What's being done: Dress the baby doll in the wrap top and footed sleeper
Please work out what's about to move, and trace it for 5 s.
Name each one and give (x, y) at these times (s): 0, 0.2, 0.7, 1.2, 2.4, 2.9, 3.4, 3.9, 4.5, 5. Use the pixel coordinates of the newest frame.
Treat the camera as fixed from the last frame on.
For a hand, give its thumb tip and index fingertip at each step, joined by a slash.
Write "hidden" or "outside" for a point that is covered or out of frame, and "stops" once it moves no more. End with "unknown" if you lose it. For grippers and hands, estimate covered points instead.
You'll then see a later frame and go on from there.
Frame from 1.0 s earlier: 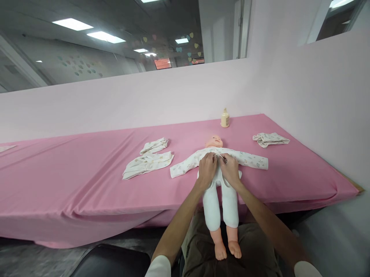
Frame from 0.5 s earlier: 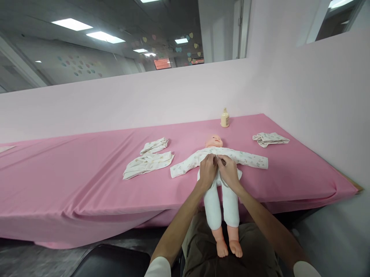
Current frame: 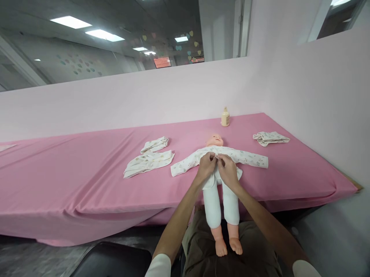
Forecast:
left hand: (215, 158)/(218, 160) (215, 158)/(216, 159) (216, 156)/(215, 160) (216, 157)/(218, 161) (213, 165)/(217, 167) (217, 165)/(219, 167) (218, 166)/(219, 167) (217, 169)/(220, 168) (217, 167)/(219, 172) (217, 164)/(218, 170)
right hand: (220, 160)/(215, 157) (220, 160)/(214, 157) (219, 162)/(216, 156) (219, 165)/(216, 155) (225, 167)/(221, 165) (226, 163)/(222, 161) (225, 164)/(221, 162) (223, 166)/(217, 164) (220, 172)/(216, 163) (221, 172)/(216, 164)

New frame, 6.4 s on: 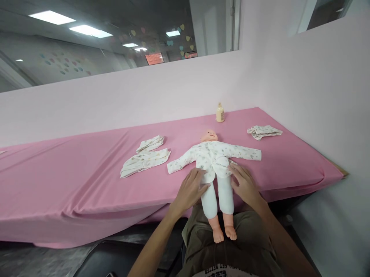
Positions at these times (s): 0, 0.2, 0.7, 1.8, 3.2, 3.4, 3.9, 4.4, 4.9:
baby doll: (215, 174) (215, 174) (215, 174) (215, 174) (214, 161) (213, 156) (210, 143) stops
white patterned wrap top: (213, 155) (213, 155) (212, 154) (212, 148) (213, 143) (212, 140) (210, 131) stops
left hand: (208, 182)/(207, 173) (202, 185)/(203, 177) (191, 169)/(193, 167) (194, 167)/(196, 163) unknown
right hand: (233, 178)/(225, 167) (236, 174)/(230, 166) (231, 166)/(227, 165) (230, 162)/(235, 165) (222, 144)/(214, 147) (221, 141)/(213, 143) (218, 133)/(213, 136) (217, 133)/(215, 134) (222, 133)/(222, 138)

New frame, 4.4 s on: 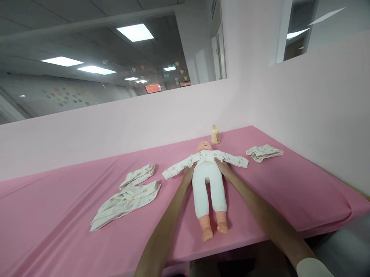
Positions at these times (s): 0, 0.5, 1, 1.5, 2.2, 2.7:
white patterned footed sleeper pants: (264, 152) (264, 152) (262, 153) (239, 198) (227, 244) (232, 241)
left hand: (197, 162)/(198, 164) (197, 163)/(198, 164) (193, 166)/(195, 171) (268, 250)/(239, 201) (157, 241)/(172, 222) (207, 184)/(201, 178)
right hand: (214, 158)/(212, 160) (221, 158)/(220, 163) (261, 152)/(260, 152) (254, 187)/(249, 172) (276, 191)/(272, 191) (232, 174)/(225, 171)

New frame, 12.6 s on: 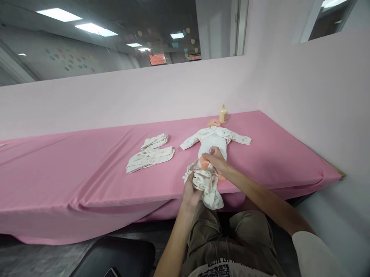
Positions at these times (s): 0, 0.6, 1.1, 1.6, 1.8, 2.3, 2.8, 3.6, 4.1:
white patterned footed sleeper pants: (205, 183) (203, 186) (204, 184) (205, 190) (205, 189) (207, 188) (207, 184) (207, 185) (205, 193)
left hand: (196, 171)/(199, 167) (188, 175)/(197, 167) (193, 169)/(198, 165) (196, 171)/(200, 170) (198, 169)/(200, 167) (196, 169)/(198, 168) (199, 172)/(199, 172) (198, 175)/(196, 163) (205, 168)/(205, 169)

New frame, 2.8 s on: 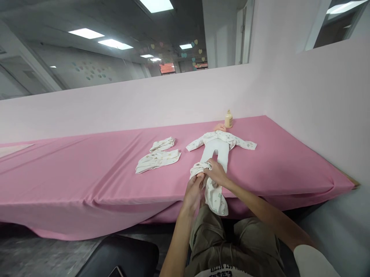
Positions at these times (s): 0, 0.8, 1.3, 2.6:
white patterned footed sleeper pants: (212, 187) (211, 187) (209, 195) (217, 177)
left hand: (204, 175)/(204, 174) (203, 177)/(202, 165) (210, 171)/(210, 172) (204, 160)/(208, 153)
right hand: (207, 168)/(206, 167) (231, 200)/(232, 196) (214, 206)/(213, 207) (229, 178)/(229, 181)

